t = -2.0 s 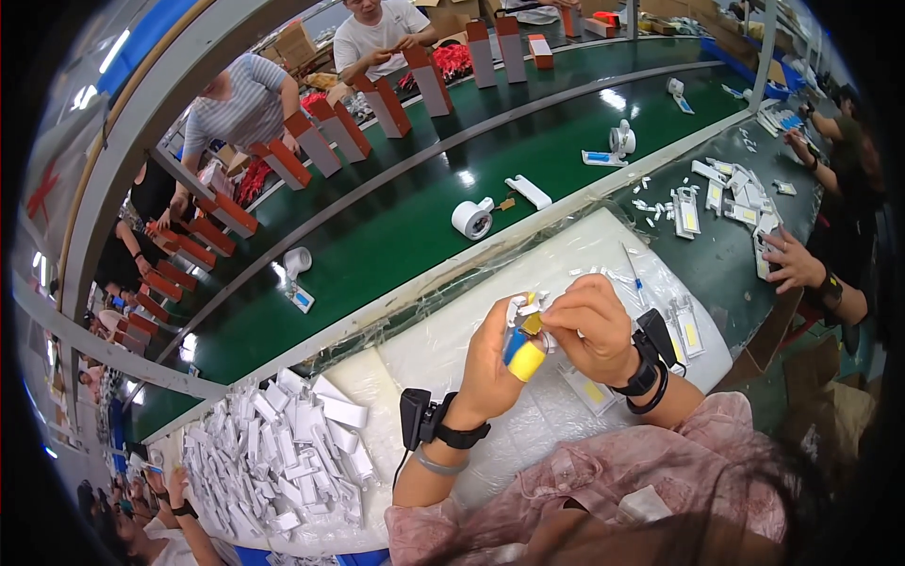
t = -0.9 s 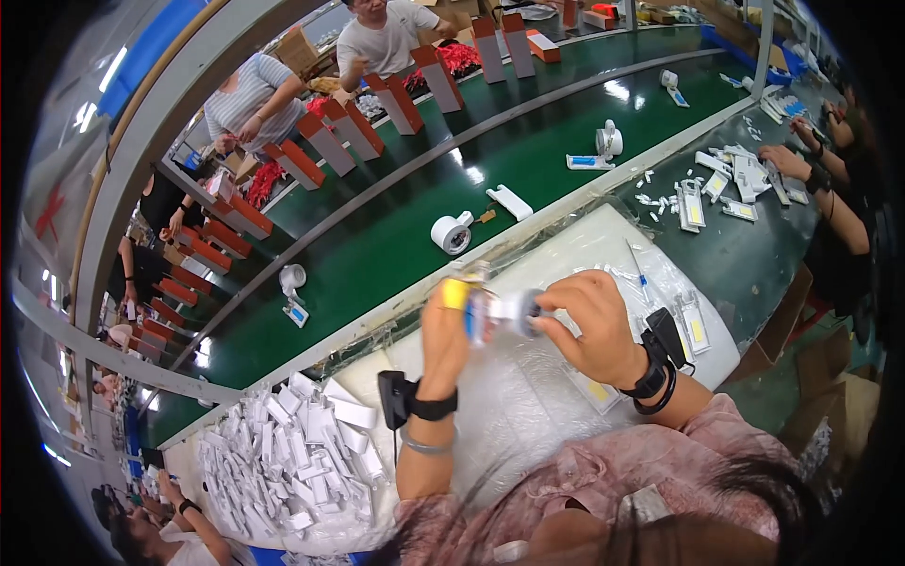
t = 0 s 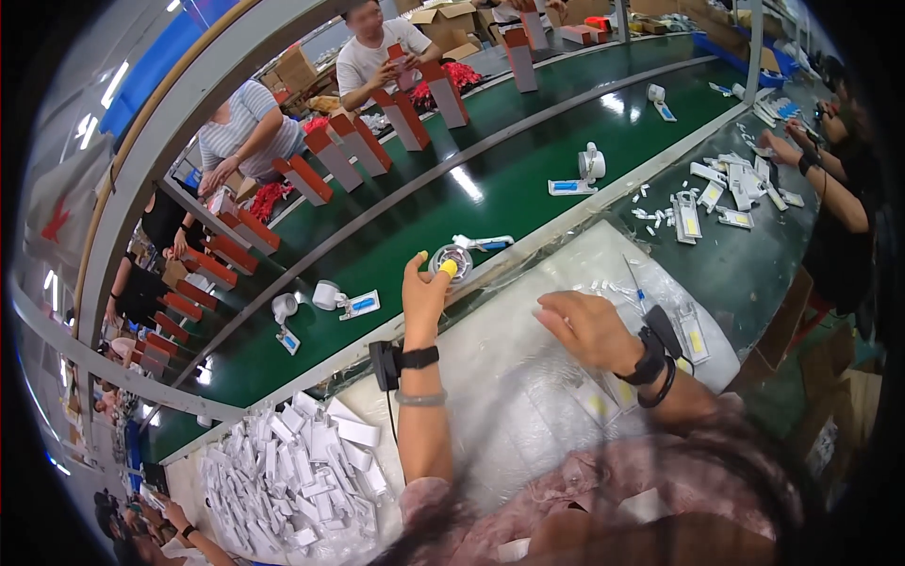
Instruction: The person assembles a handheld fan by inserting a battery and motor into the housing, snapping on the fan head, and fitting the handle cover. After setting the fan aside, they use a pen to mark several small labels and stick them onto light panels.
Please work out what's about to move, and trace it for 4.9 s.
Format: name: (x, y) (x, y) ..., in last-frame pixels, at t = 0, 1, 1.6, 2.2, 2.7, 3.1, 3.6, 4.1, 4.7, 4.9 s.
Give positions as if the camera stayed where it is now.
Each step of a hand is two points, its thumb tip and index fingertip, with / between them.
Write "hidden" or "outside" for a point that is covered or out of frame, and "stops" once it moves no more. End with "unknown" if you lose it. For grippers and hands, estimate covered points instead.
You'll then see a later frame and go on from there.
white handheld fan assembly with blue battery: (461, 256) (481, 347) (487, 330) (504, 336) (515, 338) (521, 339) (525, 333) (520, 334) (407, 293) (374, 278)
left hand: (447, 274)/(424, 256) (512, 356)/(503, 319) (506, 329)/(503, 302) (525, 340)/(520, 303) (533, 349)/(528, 305) (537, 349)/(531, 309) (537, 339)/(536, 311) (533, 331)/(537, 320) (387, 274)/(382, 274) (421, 266)/(398, 244)
right hand: (543, 318)/(546, 306) (548, 346)/(542, 344) (553, 318)/(559, 309) (555, 327)/(553, 314) (554, 337)/(551, 331) (554, 339)/(551, 330) (557, 334)/(553, 327) (553, 335)/(550, 328) (562, 317)/(559, 307) (565, 317)/(562, 307)

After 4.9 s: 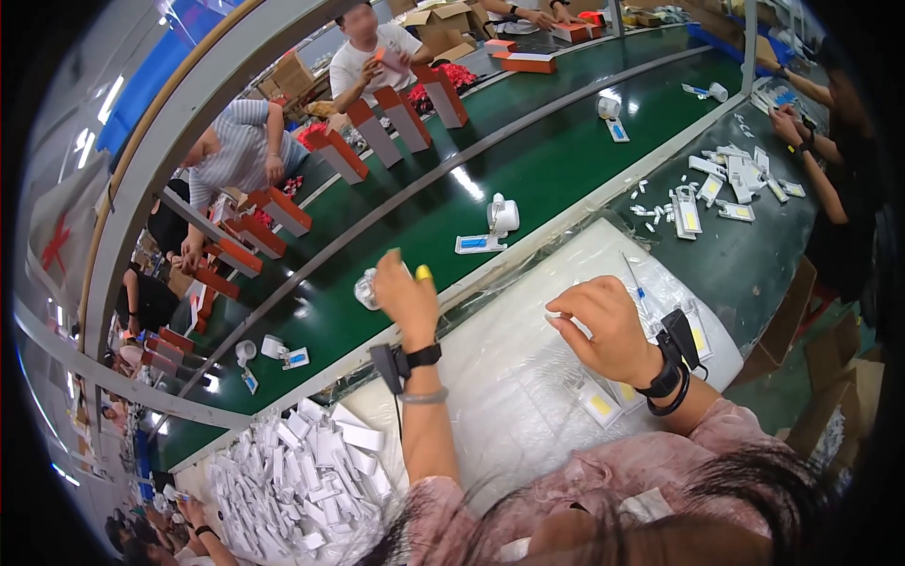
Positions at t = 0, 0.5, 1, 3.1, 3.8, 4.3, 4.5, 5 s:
white handheld fan assembly with blue battery: (372, 286) (299, 324) stops
white handheld fan assembly with blue battery: (492, 228) (483, 228) (497, 305) (555, 311) (562, 308) stops
left hand: (419, 272)/(396, 251) (468, 259)/(466, 245) (492, 313)/(494, 291) (552, 333)/(559, 291) (555, 330)/(560, 292) (565, 316)/(564, 292) stops
right hand: (561, 321)/(558, 311) (562, 322)/(559, 314) (541, 320)/(537, 275) (576, 318)/(577, 314) stops

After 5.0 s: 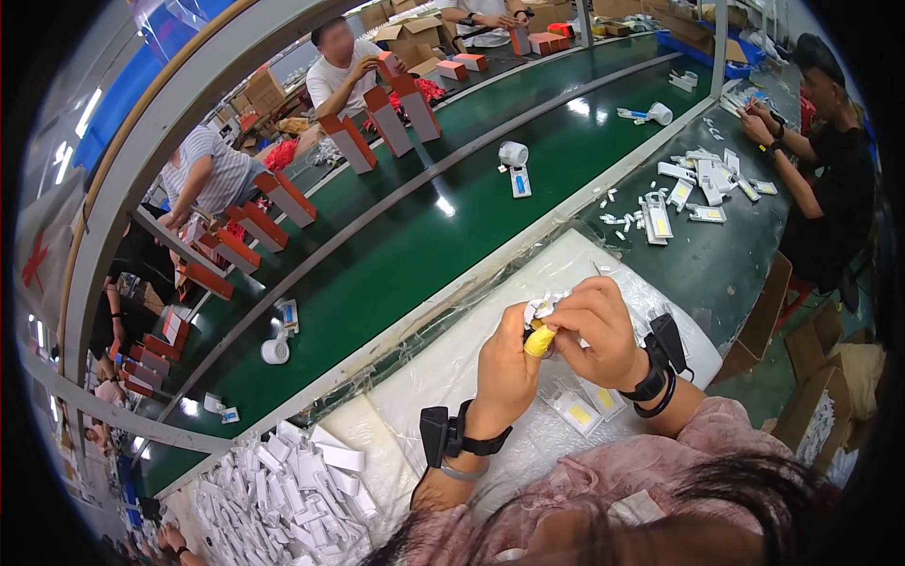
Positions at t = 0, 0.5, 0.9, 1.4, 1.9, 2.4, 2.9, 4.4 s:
white handheld fan assembly with blue battery: (540, 317) (543, 320) (545, 320) (551, 319) (551, 319) (553, 318) (549, 327) (560, 321)
left hand: (545, 326)/(537, 309) (545, 329)/(542, 309) (546, 325)/(545, 316) (555, 334)/(552, 312) (554, 329)/(551, 314) (556, 325)/(549, 320) (560, 337)/(541, 298) (568, 341)/(549, 300)
right hand: (557, 328)/(556, 320) (562, 326)/(558, 322) (563, 324)/(559, 327) (570, 326)/(565, 328) (567, 327)/(565, 326) (569, 323)/(566, 325) (575, 327)/(571, 330) (581, 334)/(573, 335)

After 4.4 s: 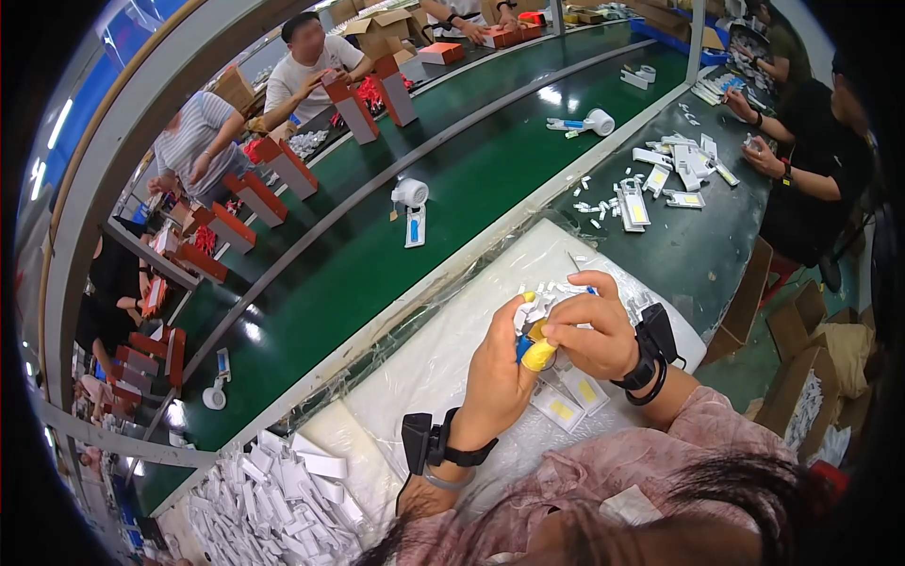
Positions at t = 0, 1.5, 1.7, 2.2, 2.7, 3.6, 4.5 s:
white handheld fan assembly with blue battery: (532, 324) (520, 322) (499, 306) (312, 317) (273, 362) stops
white handheld fan assembly with blue battery: (413, 208) (413, 208) (413, 208) (413, 208) (357, 239) (470, 348) (467, 337)
left hand: (542, 339)/(520, 297) (525, 331)/(523, 306) (500, 317)/(508, 306) (307, 315)/(299, 306) (375, 263)/(363, 259) (463, 377)/(454, 348) (479, 349)/(481, 315)
right hand: (556, 331)/(547, 334) (541, 325)/(536, 327) (526, 319)/(522, 313) (508, 367)/(504, 364) (511, 369)/(507, 366) (519, 381)/(511, 363) (510, 341)/(509, 332)

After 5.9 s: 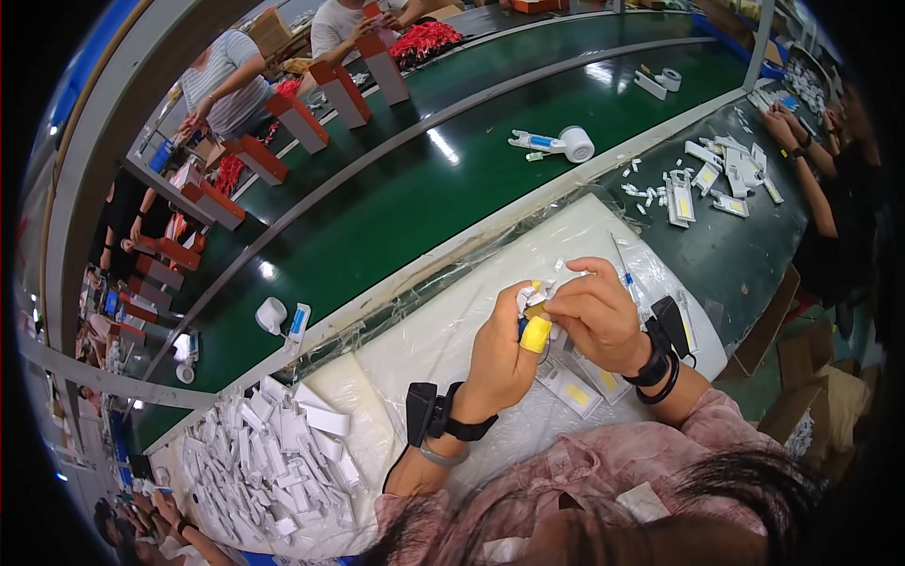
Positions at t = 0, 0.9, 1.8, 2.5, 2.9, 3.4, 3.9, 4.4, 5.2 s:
white handheld fan assembly with blue battery: (533, 307) (489, 285) (220, 351) stops
white handheld fan assembly with blue battery: (559, 143) (559, 143) (519, 167) (477, 300) (465, 374) (486, 383) (462, 348) (469, 364) (466, 373)
left hand: (543, 325)/(530, 286) (449, 263)/(461, 261) (410, 281)/(404, 256) (501, 305)/(452, 246) (501, 360)/(502, 302) (514, 349)/(523, 317) (489, 329)/(494, 294) (503, 353)/(502, 309) (500, 361)/(500, 317)
right hand: (551, 317)/(553, 309) (552, 313)/(549, 299) (518, 182)/(514, 176) (484, 279)/(483, 262) (548, 360)/(531, 342) (548, 344)/(557, 337) (533, 334)/(533, 324) (521, 349)/(518, 348) (517, 351)/(518, 349)

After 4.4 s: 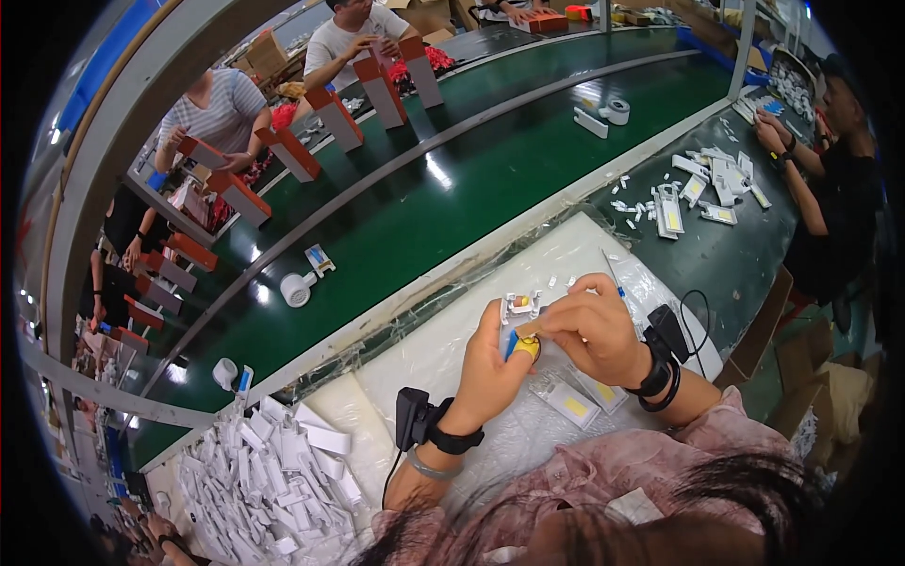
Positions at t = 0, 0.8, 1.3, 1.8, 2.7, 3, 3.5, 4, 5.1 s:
white handheld fan assembly with blue battery: (519, 321) (515, 331) (510, 334) (511, 335) (514, 333) (514, 335) (513, 336) (500, 334) (379, 276)
left hand: (526, 343)/(523, 302) (524, 351)/(523, 309) (528, 345)/(524, 307) (527, 341)/(528, 311) (535, 341)/(534, 311) (539, 342)/(537, 314) (540, 338)/(541, 331) (496, 309)/(511, 314) (407, 304)/(387, 285)
right hand: (547, 334)/(546, 328) (542, 337)/(546, 331) (542, 336)/(541, 330) (545, 337)/(544, 333) (545, 339)/(545, 331) (547, 339)/(549, 334) (552, 340)/(552, 336) (547, 326)/(546, 316) (653, 290)/(648, 283)

